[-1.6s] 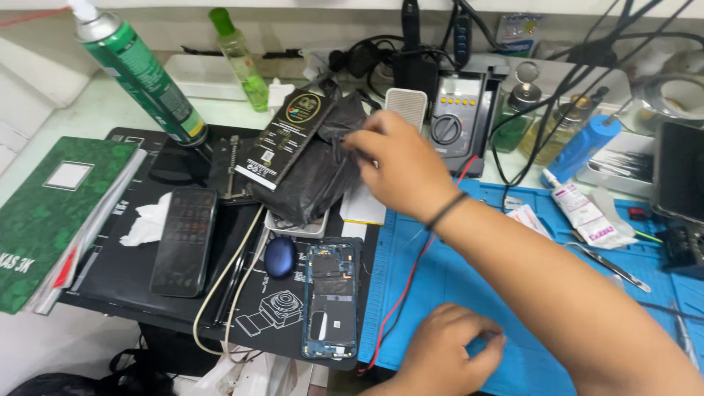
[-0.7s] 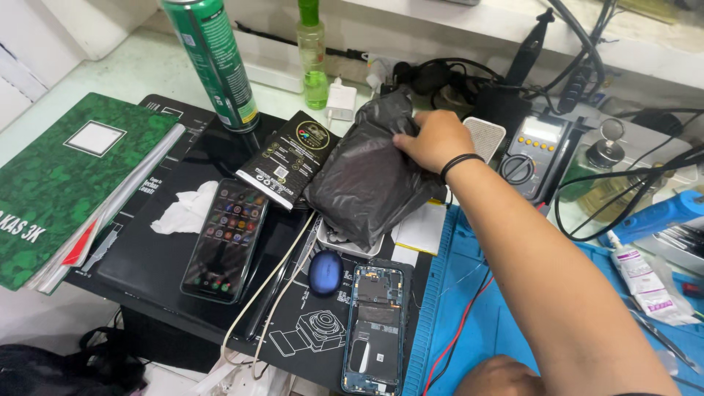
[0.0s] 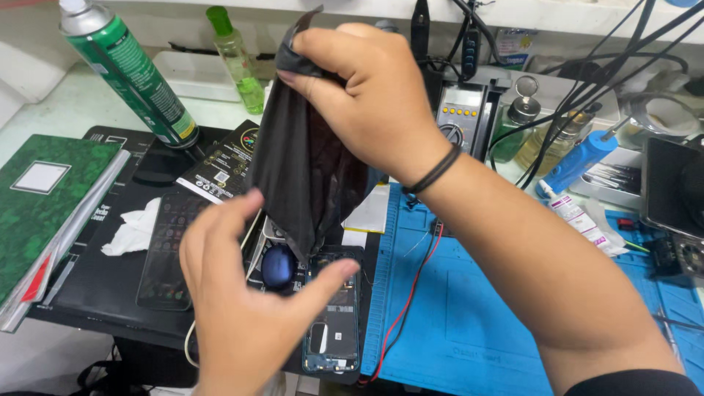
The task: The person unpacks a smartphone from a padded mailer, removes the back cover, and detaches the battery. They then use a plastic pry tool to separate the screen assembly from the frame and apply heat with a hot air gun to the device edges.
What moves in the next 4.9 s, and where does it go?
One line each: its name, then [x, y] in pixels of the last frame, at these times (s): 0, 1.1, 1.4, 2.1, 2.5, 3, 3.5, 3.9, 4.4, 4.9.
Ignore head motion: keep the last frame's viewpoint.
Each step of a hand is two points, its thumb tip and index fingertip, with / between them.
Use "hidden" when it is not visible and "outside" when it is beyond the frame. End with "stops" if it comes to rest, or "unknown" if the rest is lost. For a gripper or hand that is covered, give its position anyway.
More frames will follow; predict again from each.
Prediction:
black plastic bag: [308, 160] [466, 334] [488, 324] [480, 319] [484, 321] [444, 292] [474, 265] [466, 242] [484, 278] [415, 314]
red padded mailer: hidden hidden hidden [606, 309] [605, 327] [584, 313] [602, 274] [603, 291] [551, 336] [521, 344]
red plastic bag with bubble wrap: hidden [518, 297] [563, 301] [643, 308] [647, 328] [559, 367] [575, 338] [578, 354] outside outside
left hand: [344, 265]/[252, 195] [437, 375]/[388, 292] [450, 380]/[428, 289] [429, 349]/[413, 279] [445, 345]/[429, 275] outside outside outside/[482, 382] [503, 343]/[490, 276] [489, 202]/[472, 199]
right hand: [290, 78]/[296, 48] [566, 374]/[568, 302] [519, 339]/[507, 297] [588, 322]/[574, 279] [602, 336]/[587, 291] [556, 314]/[546, 284] [586, 293]/[580, 270] [594, 308]/[579, 269] [573, 338]/[542, 293] [575, 378]/[569, 312]

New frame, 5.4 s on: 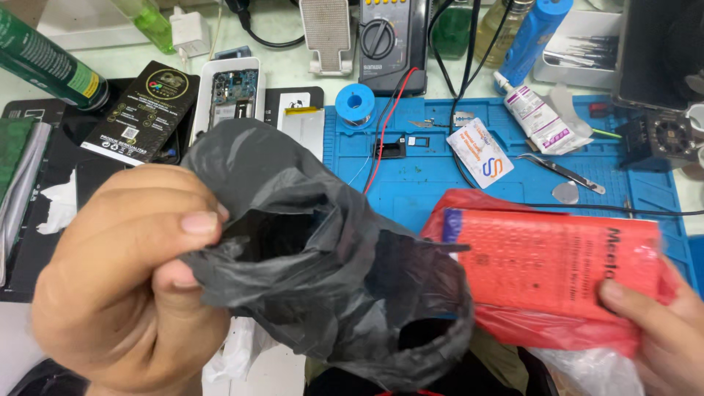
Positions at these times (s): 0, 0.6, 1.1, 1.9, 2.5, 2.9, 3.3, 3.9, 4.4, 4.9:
black plastic bag: [319, 259] [255, 297] [377, 315] [389, 390] [222, 312] hidden hidden hidden hidden hidden
red padded mailer: [550, 264] [488, 256] [491, 253] [491, 253] [491, 253] [491, 253] [491, 253] [484, 261] [533, 231] [638, 211]
red plastic bag with bubble wrap: [550, 330] [491, 307] [489, 300] [489, 300] [489, 300] [489, 300] [489, 300] [489, 300] [521, 299] [537, 279]
left hand: [210, 239]/[199, 223] [70, 293]/[75, 241] [331, 302]/[328, 280] outside/[365, 388] [220, 308]/[220, 308] [247, 290]/[245, 291] [240, 292]/[232, 290] [334, 387]/[349, 355] [471, 328]/[461, 261] [479, 321]/[518, 229]
right hand: [597, 287]/[595, 242] [528, 269]/[555, 227] [398, 354]/[390, 310] [428, 392]/[408, 376] [379, 389]/[369, 364] [371, 383]/[367, 363] outside/[448, 394] [505, 302]/[502, 211] [544, 288]/[541, 202] [642, 272]/[652, 186]

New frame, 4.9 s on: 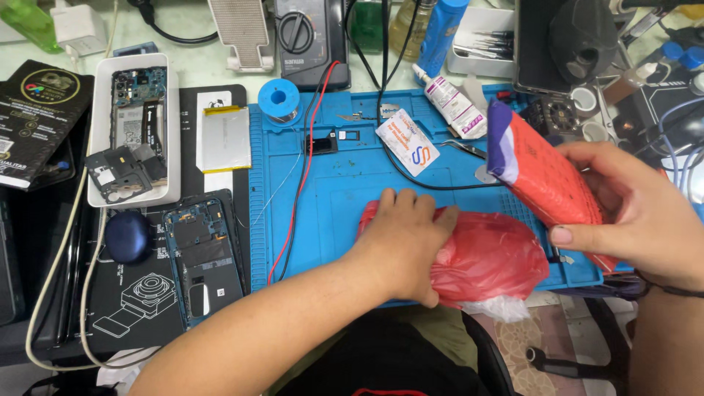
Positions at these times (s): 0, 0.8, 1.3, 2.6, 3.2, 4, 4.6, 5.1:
red padded mailer: [544, 181] [445, 250] [371, 254] [371, 254] [371, 254] [371, 254] [374, 254] [381, 258]
red plastic bag with bubble wrap: [473, 255] [224, 162] [198, 293] [97, 359] [212, 308] [61, 37] stops
white accessories pouch: hidden [378, 254] [378, 254] [70, 11] outside hidden hidden hidden
left hand: [427, 303]/[451, 211] [212, 261]/[276, 213] [168, 287]/[227, 233] [144, 265]/[152, 234] [273, 344]/[228, 267] [60, 25]/[57, 18] [211, 136]/[127, 76] [380, 291]/[367, 212]
right hand: [554, 234]/[553, 160] [460, 301]/[467, 221] [412, 269]/[406, 207] [146, 109]/[145, 80] [282, 308]/[258, 264] [558, 190]/[534, 176] [426, 295]/[411, 223] [448, 286]/[445, 235]

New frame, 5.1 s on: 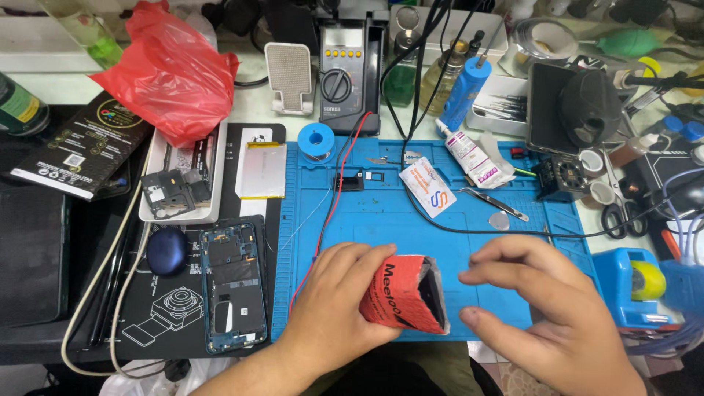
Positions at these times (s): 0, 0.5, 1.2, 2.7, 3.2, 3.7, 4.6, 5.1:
red padded mailer: [398, 293] [386, 290] [415, 292] [409, 298] [410, 296] [414, 301] [417, 294] [392, 299]
black smartphone with exposed battery: [431, 293] [431, 280] [465, 287] [464, 270] [472, 283] [479, 286] [482, 286] [458, 254]
left hand: [393, 325]/[387, 249] [396, 308]/[388, 252] [402, 317]/[404, 243] [406, 336]/[429, 267] [406, 334]/[431, 267] [407, 336]/[429, 271] [405, 335]/[406, 253] [398, 319]/[423, 314]
right hand: [461, 326]/[461, 277] [433, 306]/[440, 274] [464, 294]/[470, 290] [463, 302]/[458, 285] [475, 324]/[465, 308] [466, 295]/[465, 256] [485, 277]/[482, 268] [489, 269]/[488, 261]

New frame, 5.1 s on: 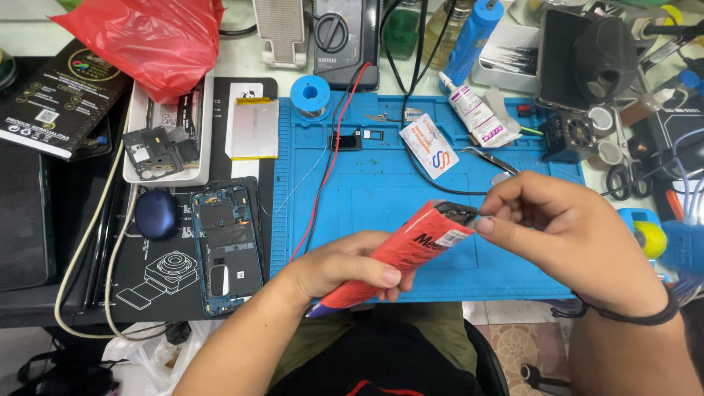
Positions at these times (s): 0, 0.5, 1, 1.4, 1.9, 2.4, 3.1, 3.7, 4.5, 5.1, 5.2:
red padded mailer: [391, 259] [390, 285] [394, 286] [387, 299] [258, 299] [260, 290] outside [241, 40] stops
black smartphone with exposed battery: [458, 215] [448, 222] [470, 203] [492, 197] [469, 220] [411, 246] [415, 240] [411, 248] [412, 244] [506, 187] [503, 188]
left hand: [396, 278]/[421, 274] [376, 287]/[431, 301] [372, 288]/[432, 304] [367, 303]/[427, 316] [281, 363]/[306, 252] [284, 308]/[278, 243] [233, 48]/[226, 2] [372, 286]/[368, 211] [369, 278]/[318, 211] [352, 274]/[346, 237] [353, 271]/[346, 235]
right hand: [489, 228]/[489, 220] [478, 231]/[467, 212] [512, 187]/[500, 174] [560, 164]/[550, 146] [466, 167]/[460, 149] [368, 236]/[365, 214] [465, 286]/[453, 256] [445, 286]/[445, 218] [444, 284]/[431, 225] [576, 200]/[479, 186] [575, 199]/[479, 182]

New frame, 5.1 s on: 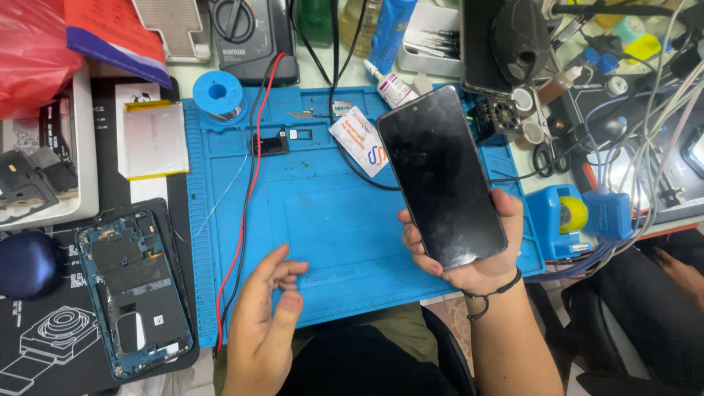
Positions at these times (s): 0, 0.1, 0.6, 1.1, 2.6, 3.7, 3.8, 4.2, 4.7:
black smartphone with exposed battery: [442, 178] [440, 180] [403, 211] [359, 254] [306, 232] [299, 230] [300, 229] [298, 229] [305, 233]
grey plastic pry pick: [438, 171] [438, 171] [438, 171] [438, 171] [438, 171] [387, 232] [376, 234] [355, 240] [349, 236]
left hand: [296, 292]/[285, 250] [297, 288]/[285, 249] [278, 278]/[302, 240] [324, 295]/[276, 233] [312, 254]/[319, 232] [305, 251]/[313, 228] [307, 251]/[315, 228] [310, 253]/[317, 233] [318, 264]/[321, 236]
right hand: [507, 186]/[416, 181] [506, 186]/[416, 177] [437, 261]/[386, 213] [388, 290]/[375, 222] [358, 230]/[355, 213] [399, 229]/[396, 210] [380, 237]/[381, 215] [357, 244]/[367, 225] [354, 243]/[359, 229]

